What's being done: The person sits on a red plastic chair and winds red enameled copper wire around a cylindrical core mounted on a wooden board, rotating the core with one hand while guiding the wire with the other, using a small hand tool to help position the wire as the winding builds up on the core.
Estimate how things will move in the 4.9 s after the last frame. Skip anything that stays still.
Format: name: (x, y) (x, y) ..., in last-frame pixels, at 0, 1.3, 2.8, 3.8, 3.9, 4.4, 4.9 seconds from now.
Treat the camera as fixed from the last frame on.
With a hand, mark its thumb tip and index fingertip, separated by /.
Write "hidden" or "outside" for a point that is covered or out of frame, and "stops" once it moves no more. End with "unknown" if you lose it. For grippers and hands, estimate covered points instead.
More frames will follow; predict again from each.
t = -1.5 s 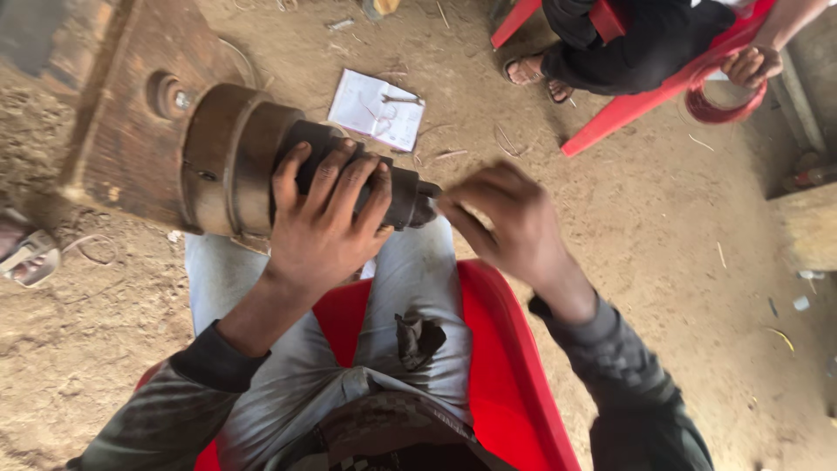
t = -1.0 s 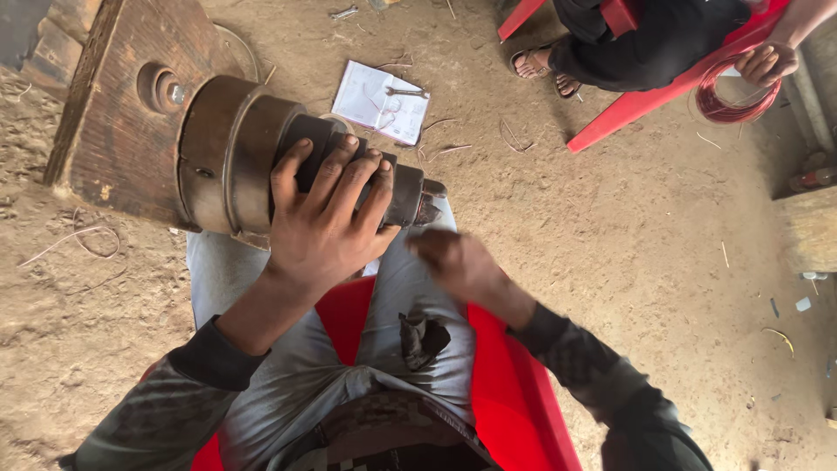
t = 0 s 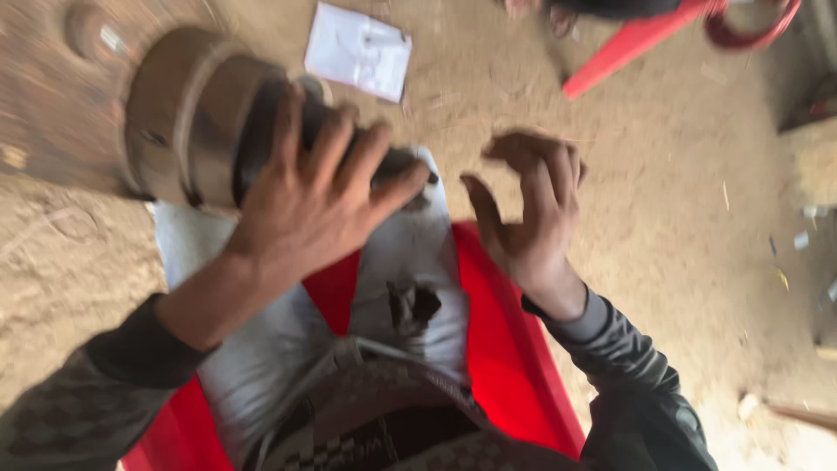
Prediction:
small black cloth pad: (413, 306) (401, 306) (415, 248) (406, 240) (403, 235) (402, 229) (447, 81)
left hand: (403, 202)/(420, 157) (386, 170)/(395, 131) (382, 159)/(395, 122) (380, 150)/(388, 122) (386, 153)/(391, 125) (384, 144)/(390, 119) (386, 151)/(410, 113)
right hand: (463, 176)/(486, 142) (411, 317)/(409, 292) (429, 251)/(434, 234) (414, 247)/(411, 229) (418, 249)/(410, 235) (422, 250)/(412, 236) (465, 112)/(474, 96)

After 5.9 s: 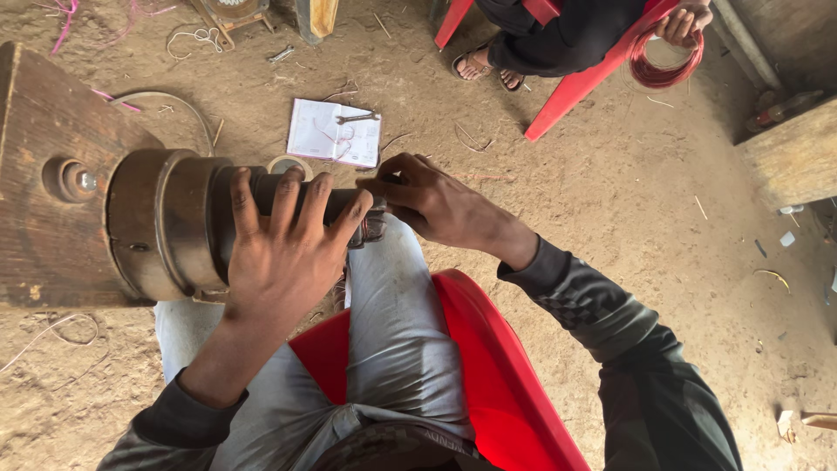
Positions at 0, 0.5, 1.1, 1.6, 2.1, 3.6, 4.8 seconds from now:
small black cloth pad: (375, 187) (379, 193) (384, 206) (377, 204) (376, 215) hidden (355, 308)
left hand: (339, 233)/(360, 192) (343, 230)/(358, 193) (335, 236)/(357, 200) (334, 231)/(351, 193) (327, 244)/(356, 202) (347, 225)/(346, 192) (331, 210)/(325, 183)
right hand: (392, 208)/(367, 181) (387, 197)/(371, 185) (391, 210)/(387, 195) (378, 212)/(370, 199) (375, 216)/(370, 204) (391, 234)/(378, 210) (370, 302)/(370, 299)

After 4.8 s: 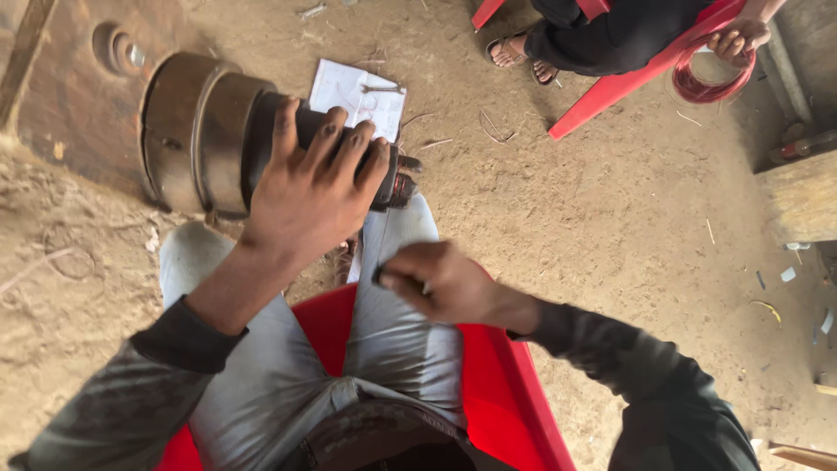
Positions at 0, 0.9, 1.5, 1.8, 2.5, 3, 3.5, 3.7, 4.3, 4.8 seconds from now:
red enameled copper wire: (399, 188) (435, 158) stops
small black cloth pad: (381, 276) (361, 263) hidden hidden hidden hidden hidden hidden hidden hidden
small silver wrench: (407, 212) (407, 212) (407, 212) (292, 137) (414, 171) hidden hidden hidden hidden hidden
left hand: (374, 170)/(372, 141) (374, 131)/(376, 89) (270, 4)/outside (238, 11)/outside (377, 92)/(410, 75) (422, 120)/(452, 106) (417, 129)/(445, 107) (410, 144)/(443, 118) (405, 145)/(445, 121) (404, 143)/(429, 109)
right hand: (397, 273)/(396, 270) (363, 254)/(366, 244) (296, 96)/(304, 103) (293, 88)/(298, 95) (407, 174)/(408, 173) (432, 149)/(435, 145) (419, 155)/(431, 159) (412, 157)/(430, 167) (410, 168)/(417, 154) (401, 163)/(407, 151)

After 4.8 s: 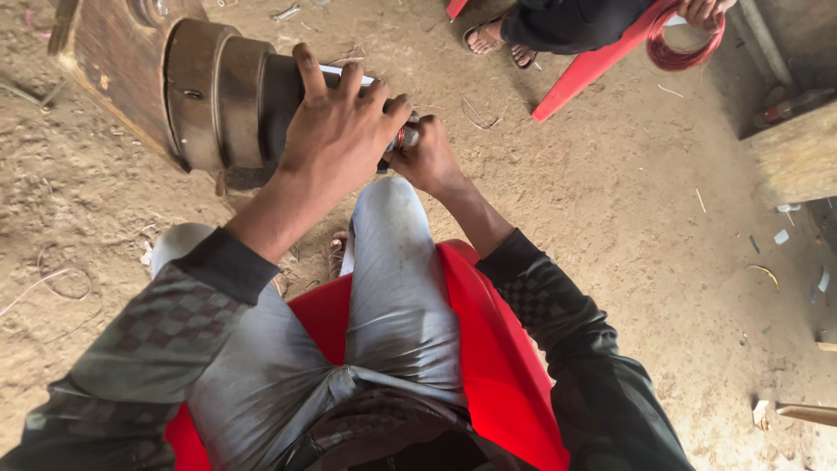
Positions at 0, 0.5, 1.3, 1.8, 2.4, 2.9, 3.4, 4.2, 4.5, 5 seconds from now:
small black cloth pad: hidden hidden hidden (430, 232) (427, 217) (428, 222) (429, 222) (423, 237) (439, 146) (418, 99)
left hand: (379, 130)/(400, 94) (393, 131)/(394, 97) (387, 132)/(389, 99) (390, 135)/(401, 108) (378, 135)/(393, 107) (382, 137)/(395, 107) (391, 144)/(398, 110) (399, 147)/(402, 115) (389, 149)/(399, 115) (385, 147)/(397, 112)
right hand: (380, 153)/(385, 141) (379, 149)/(383, 139) (380, 151)/(386, 142) (421, 218)/(415, 202) (424, 221)/(428, 204) (426, 231)/(428, 214) (438, 219)/(429, 211) (429, 239)/(422, 225) (445, 156)/(446, 144) (423, 101)/(415, 85)

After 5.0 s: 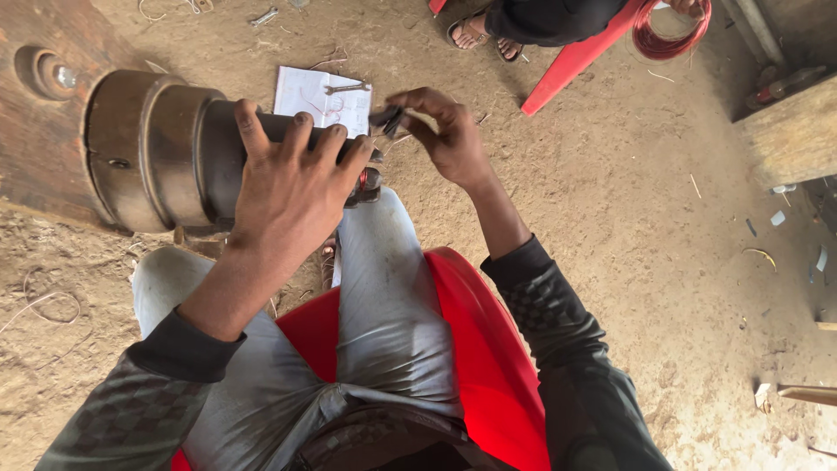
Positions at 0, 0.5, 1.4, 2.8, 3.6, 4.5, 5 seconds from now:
small black cloth pad: (387, 119) (367, 136) (384, 153) (393, 193) (385, 168) hidden hidden
left hand: (353, 176)/(364, 137) (335, 170)/(355, 134) (333, 168)/(354, 131) (335, 160)/(356, 128) (342, 170)/(362, 132) (357, 199)/(346, 119) (350, 189)/(345, 112)
right hand: (393, 121)/(383, 105) (373, 147)/(357, 137) (387, 165)/(374, 146) (392, 193)/(383, 181) (378, 164)/(381, 153) (368, 191)/(378, 169) (374, 179)/(384, 162)

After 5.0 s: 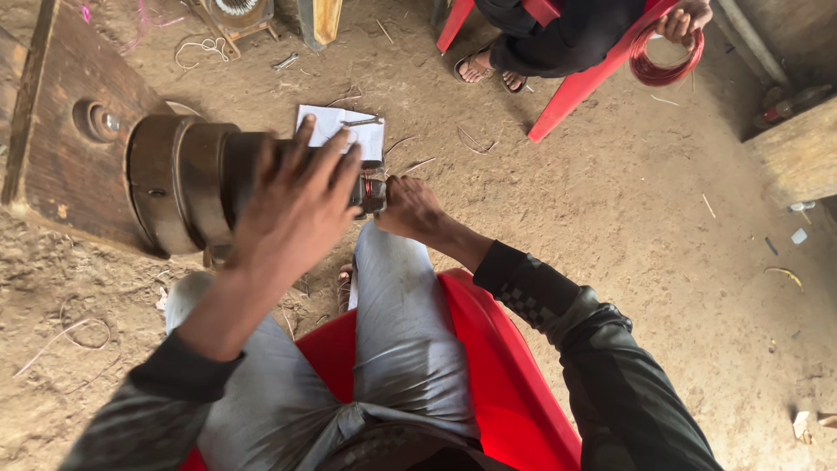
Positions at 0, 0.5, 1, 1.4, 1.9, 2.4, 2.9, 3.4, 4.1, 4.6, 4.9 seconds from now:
red enameled copper wire: (368, 191) (376, 159) (387, 165) (362, 165) (376, 192) (372, 187) (376, 199) (374, 205) (364, 207) stops
small black cloth pad: hidden (378, 204) (368, 241) (357, 282) (361, 255) hidden hidden hidden (359, 295) (356, 312) (354, 265)
left hand: (359, 216)/(353, 146) (335, 200)/(338, 127) (331, 186)/(342, 128) (320, 187)/(320, 131) (311, 201)/(330, 154) (312, 206)/(321, 153) (326, 214)/(329, 164) (305, 210)/(326, 170) (308, 200)/(320, 164) (307, 205)/(320, 168) (302, 223)/(314, 175)
right hand: (381, 207)/(391, 191) (384, 201)/(383, 186) (378, 170)/(386, 163) (366, 269)/(374, 269) (379, 252)/(371, 248) (375, 232)/(380, 225) (403, 215)/(397, 208) (397, 194)/(385, 186) (369, 285)/(378, 281) (380, 300)/(381, 293) (377, 268)/(375, 266)

